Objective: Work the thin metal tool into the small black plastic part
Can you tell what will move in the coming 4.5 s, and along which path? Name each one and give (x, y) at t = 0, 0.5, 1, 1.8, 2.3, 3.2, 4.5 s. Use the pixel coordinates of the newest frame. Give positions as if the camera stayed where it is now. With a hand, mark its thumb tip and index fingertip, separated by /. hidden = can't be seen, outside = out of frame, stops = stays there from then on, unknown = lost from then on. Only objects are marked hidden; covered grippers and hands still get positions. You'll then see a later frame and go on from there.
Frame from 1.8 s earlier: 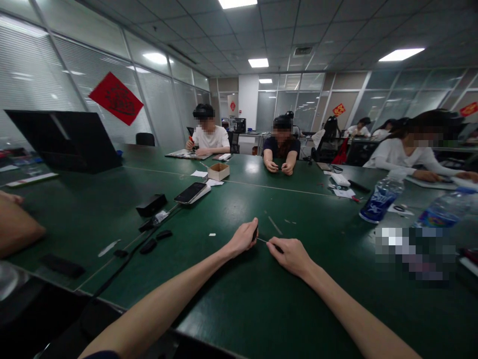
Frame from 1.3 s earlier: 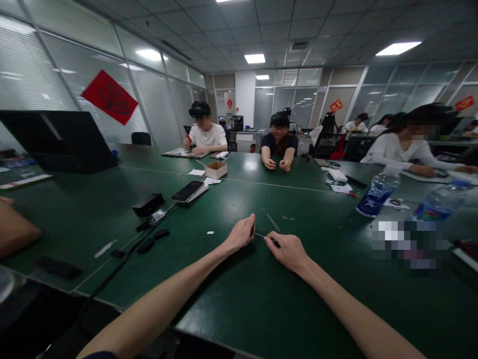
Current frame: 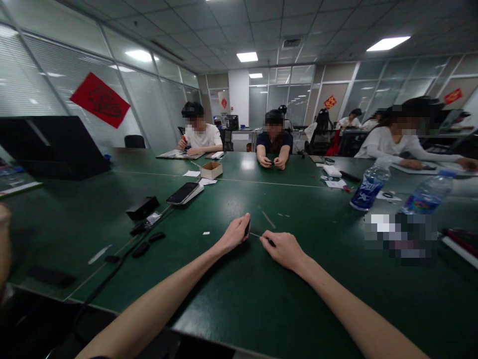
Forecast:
thin metal tool with black handle: (263, 237) (272, 224) (271, 228) (263, 236) stops
right hand: (263, 239)/(264, 241) (275, 225)/(274, 230) (272, 230)/(272, 232) (265, 238)/(265, 241) stops

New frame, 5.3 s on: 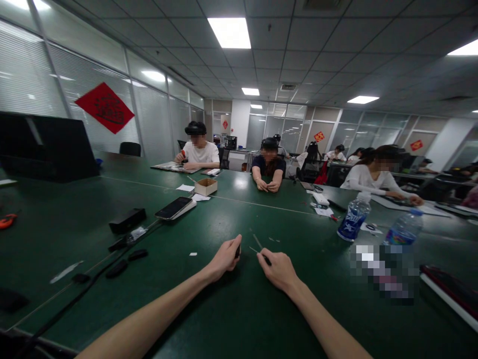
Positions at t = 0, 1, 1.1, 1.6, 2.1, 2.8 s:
thin metal tool with black handle: (261, 254) (253, 263) stops
right hand: (261, 255)/(261, 260) (254, 264)/(256, 270) (254, 263)/(256, 268) stops

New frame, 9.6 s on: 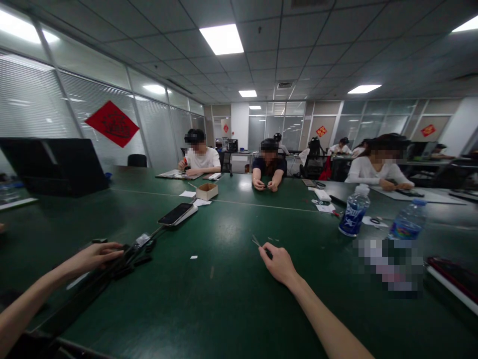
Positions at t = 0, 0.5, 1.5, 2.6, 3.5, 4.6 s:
thin metal tool with black handle: (262, 248) (263, 248) (265, 249) (258, 251) (257, 258) (261, 249)
small black plastic part: (136, 236) (146, 224) (246, 236) (243, 243) (240, 251) (242, 260)
right hand: (262, 248)/(262, 255) (262, 249)/(262, 256) (266, 249)/(266, 254) (260, 252)/(262, 258) (259, 259)/(258, 263) (262, 250)/(257, 253)

